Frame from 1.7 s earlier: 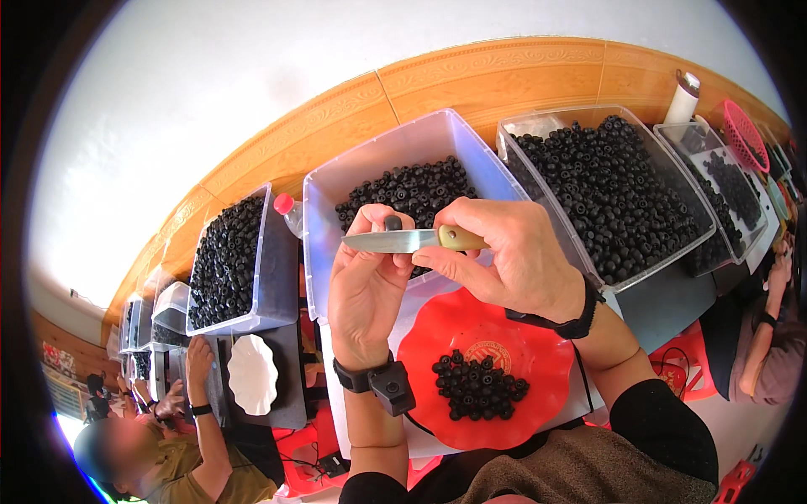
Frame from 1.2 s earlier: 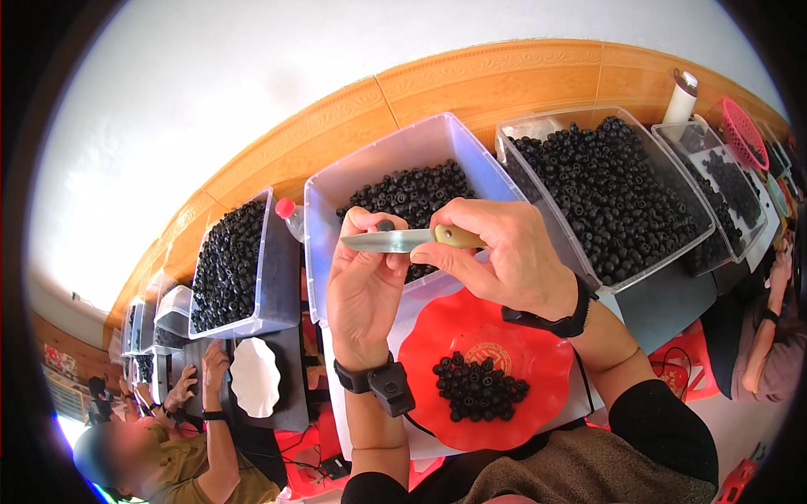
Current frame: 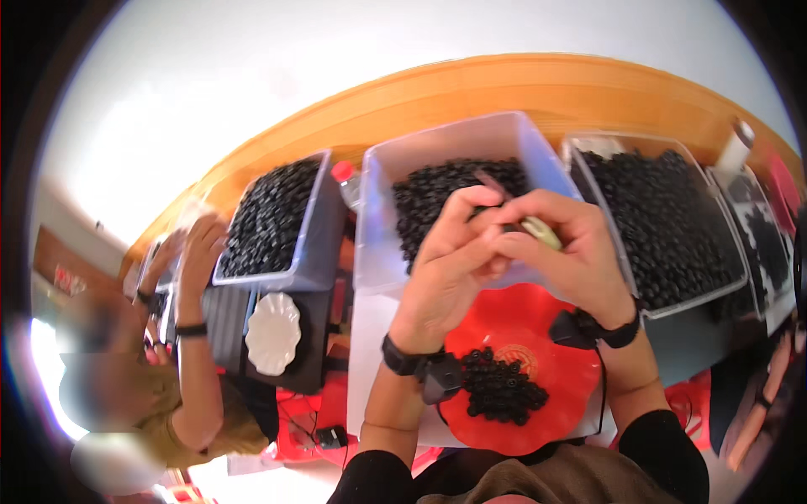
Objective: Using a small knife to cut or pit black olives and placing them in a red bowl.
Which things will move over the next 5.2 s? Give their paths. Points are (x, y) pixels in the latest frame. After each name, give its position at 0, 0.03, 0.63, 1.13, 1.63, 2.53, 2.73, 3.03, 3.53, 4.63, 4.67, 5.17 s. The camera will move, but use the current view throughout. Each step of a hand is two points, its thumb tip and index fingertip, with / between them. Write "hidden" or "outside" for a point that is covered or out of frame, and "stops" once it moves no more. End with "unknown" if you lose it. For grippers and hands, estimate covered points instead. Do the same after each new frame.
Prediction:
small knife with pale yellow-green handle: (520, 217) (523, 215) (543, 211) (556, 197) (600, 230) (677, 405) (659, 417) (624, 424) (542, 452) (530, 424) (532, 417) (522, 430)
black olive: hidden hidden (511, 234) (495, 230) hidden hidden hidden hidden hidden hidden hidden hidden
black olive: hidden hidden hidden hidden hidden hidden hidden (511, 401) (494, 461) (492, 410) (490, 407) (498, 410)
left hand: (495, 233)/(489, 198) (498, 231)/(492, 198) (498, 225)/(497, 199) (477, 223)/(483, 196) (476, 239)/(480, 211) (487, 374)/(501, 356) (487, 373)/(497, 355) (512, 404)/(519, 391) (488, 465)/(496, 419) (483, 418)/(496, 402) (480, 414)/(493, 401) (486, 417)/(493, 401)
right hand: (505, 239)/(504, 230) (509, 239)/(507, 230) (517, 233)/(507, 224) (527, 226)/(511, 223) (574, 212)/(538, 233) (644, 424)/(629, 418) (634, 428)/(618, 427) (604, 434)/(594, 431) (529, 465)/(526, 447) (515, 434)/(523, 405) (516, 433)/(526, 403) (513, 444)/(530, 420)

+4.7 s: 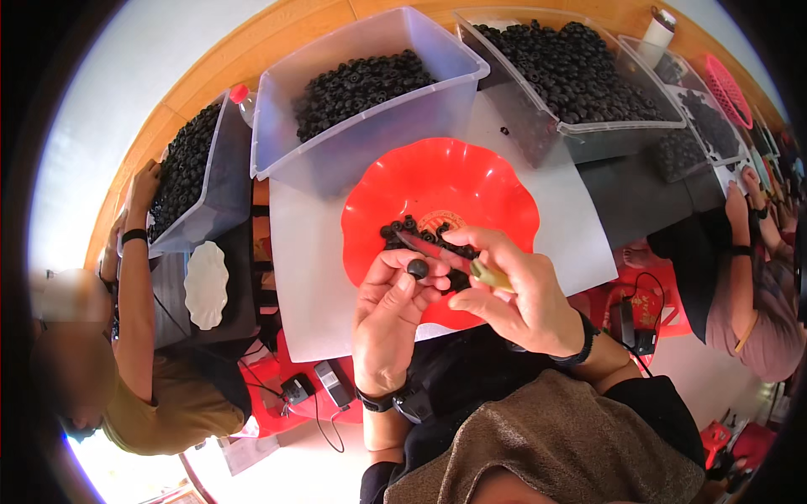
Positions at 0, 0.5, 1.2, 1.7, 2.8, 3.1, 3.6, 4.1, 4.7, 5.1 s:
small knife with pale yellow-green handle: (470, 267) (465, 290) (467, 269) (463, 297) (486, 269) (464, 288) (511, 243) (526, 247) (536, 243) (491, 275)
black olive: (417, 268) (428, 270) (419, 282) (418, 276) (417, 289) (454, 299) (377, 200) hidden hidden hidden
black olive: hidden hidden hidden hidden hidden hidden hidden hidden (440, 232) (412, 259)
left hand: (407, 279)/(420, 261) (415, 280)/(419, 261) (406, 288)/(404, 276) (409, 284)/(400, 271) (411, 292)/(407, 278) (446, 299)/(434, 261) (364, 198)/(341, 169) (445, 243)/(447, 229) (442, 231)/(444, 224) (394, 256)/(414, 245)
right hand: (459, 293)/(457, 250) (460, 311)/(470, 274) (464, 282)/(476, 255) (461, 314)/(468, 283) (481, 288)/(490, 265) (462, 314)/(461, 282) (499, 269)/(499, 270) (513, 261)/(515, 260) (525, 257)/(522, 254) (486, 292)/(491, 267)

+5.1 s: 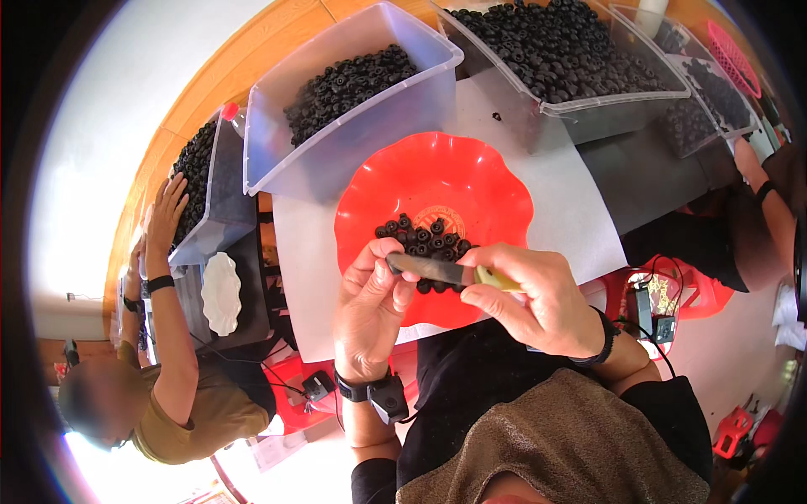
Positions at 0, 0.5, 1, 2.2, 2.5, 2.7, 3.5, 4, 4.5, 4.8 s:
small knife with pale yellow-green handle: (473, 275) (452, 295) (453, 295) (507, 228) (517, 224) (555, 202) (566, 193) (566, 187) (556, 191) (566, 196)
black olive: (395, 263) (406, 276) (407, 282) (325, 143) hidden hidden hidden hidden hidden hidden
left hand: (375, 263)/(397, 249) (390, 284)/(397, 267) (394, 289)/(392, 278) (310, 160)/(311, 141) (132, 391)/(112, 358) unknown
right hand: (468, 293)/(474, 266) (447, 318)/(456, 285) (454, 314)/(460, 285) (491, 253)/(494, 261) (507, 243)/(508, 246) (539, 216)/(538, 221) (553, 206)/(552, 211) (554, 201)/(555, 203) (542, 209)/(540, 209) (545, 214)/(543, 221)

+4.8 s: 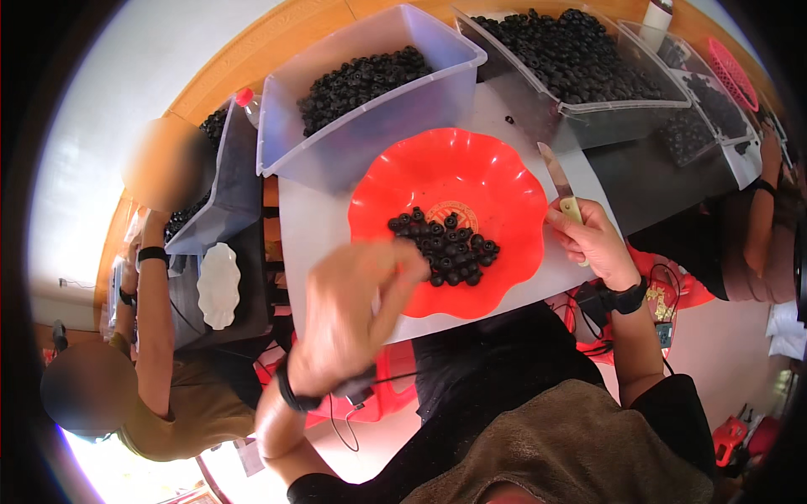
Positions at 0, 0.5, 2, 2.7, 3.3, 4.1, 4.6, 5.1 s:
small knife with pale yellow-green handle: (566, 197) (555, 201) (351, 229) (409, 135) (576, 194) (604, 237) outside (411, 43)
black olive: hidden hidden (356, 165) (343, 172) (334, 168) (321, 172) (345, 168) (369, 167)
left hand: (404, 276)/(400, 256) (438, 230)/(447, 216) (345, 170)/(354, 154) (330, 181)/(346, 159) (319, 173)/(333, 154) (313, 174)/(330, 163) (335, 174)/(346, 157) (356, 171)/(367, 155)
right hand: (547, 214)/(544, 221) (539, 218)/(539, 229) (365, 250)/(365, 209) (407, 157)/(407, 132) (575, 201)/(579, 196) (599, 241)/(602, 236) outside/(378, 8) (430, 24)/(383, 55)

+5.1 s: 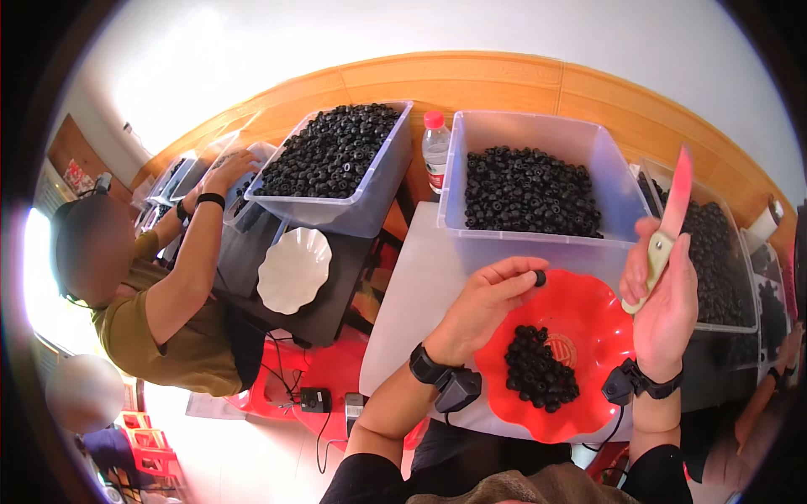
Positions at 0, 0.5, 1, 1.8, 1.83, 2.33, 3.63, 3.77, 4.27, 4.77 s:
small knife with pale yellow-green handle: (664, 236) (599, 260) (620, 259) (597, 258) (597, 258) (600, 275) (594, 253) (607, 246) (610, 246) (615, 245)
black olive: (538, 277) (528, 257) (590, 227) (563, 233) (564, 233) (567, 248) (582, 258) (583, 262) (586, 273) (581, 259)
left hand: (528, 275)/(540, 264) (518, 259)/(532, 241) (578, 224)/(592, 211) (549, 239)/(560, 226) (550, 240)/(560, 228) (556, 241)/(556, 239) (573, 259)/(571, 229) (577, 267)/(577, 236) (583, 270)/(582, 236) (575, 261)/(578, 242)
right hand: (685, 234)/(638, 223) (597, 276)/(600, 257) (609, 273)/(627, 252) (590, 276)/(606, 247) (591, 273)/(608, 247) (589, 293)/(608, 265) (590, 270)/(591, 260) (598, 264)/(590, 265) (594, 266)/(582, 275) (610, 264)/(609, 258)

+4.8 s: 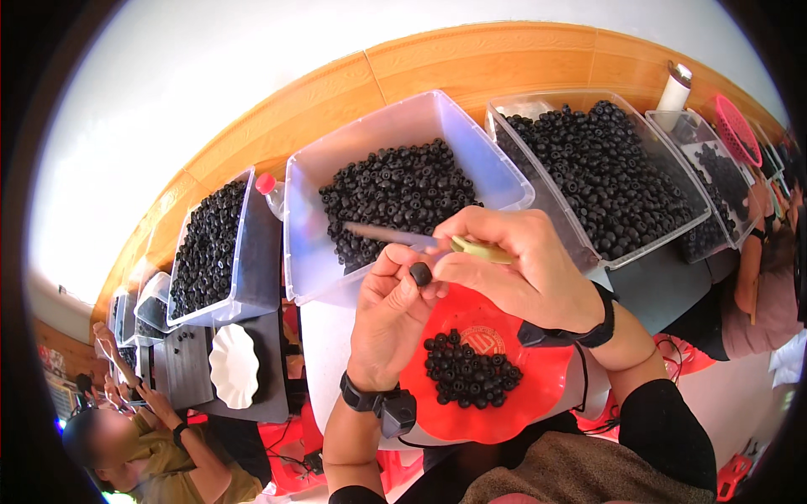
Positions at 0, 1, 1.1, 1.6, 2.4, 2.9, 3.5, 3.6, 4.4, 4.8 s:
small knife with pale yellow-green handle: (448, 243) (450, 244) (465, 222) (449, 253) (442, 270) (455, 243) (428, 272) (453, 227) (524, 169) (521, 187)
black olive: (420, 273) (406, 275) (404, 280) (406, 274) (399, 263) (396, 270) (418, 296) (424, 302) hidden hidden
left hand: (409, 282)/(414, 254) (393, 289)/(391, 259) (391, 286)/(381, 241) (398, 278)/(387, 237) (393, 277)/(380, 231) (389, 279)/(368, 231) (416, 302)/(395, 231) (421, 308)/(397, 235) (441, 337)/(451, 326) (448, 350)/(453, 332)
right hand: (445, 271)/(450, 258) (451, 280)/(473, 249) (458, 253)/(483, 227) (445, 282)/(478, 262) (441, 296)/(467, 271) (450, 265)/(471, 241) (429, 305)/(429, 299) (441, 266)/(437, 283) (509, 224)/(494, 251) (479, 226)/(468, 238)

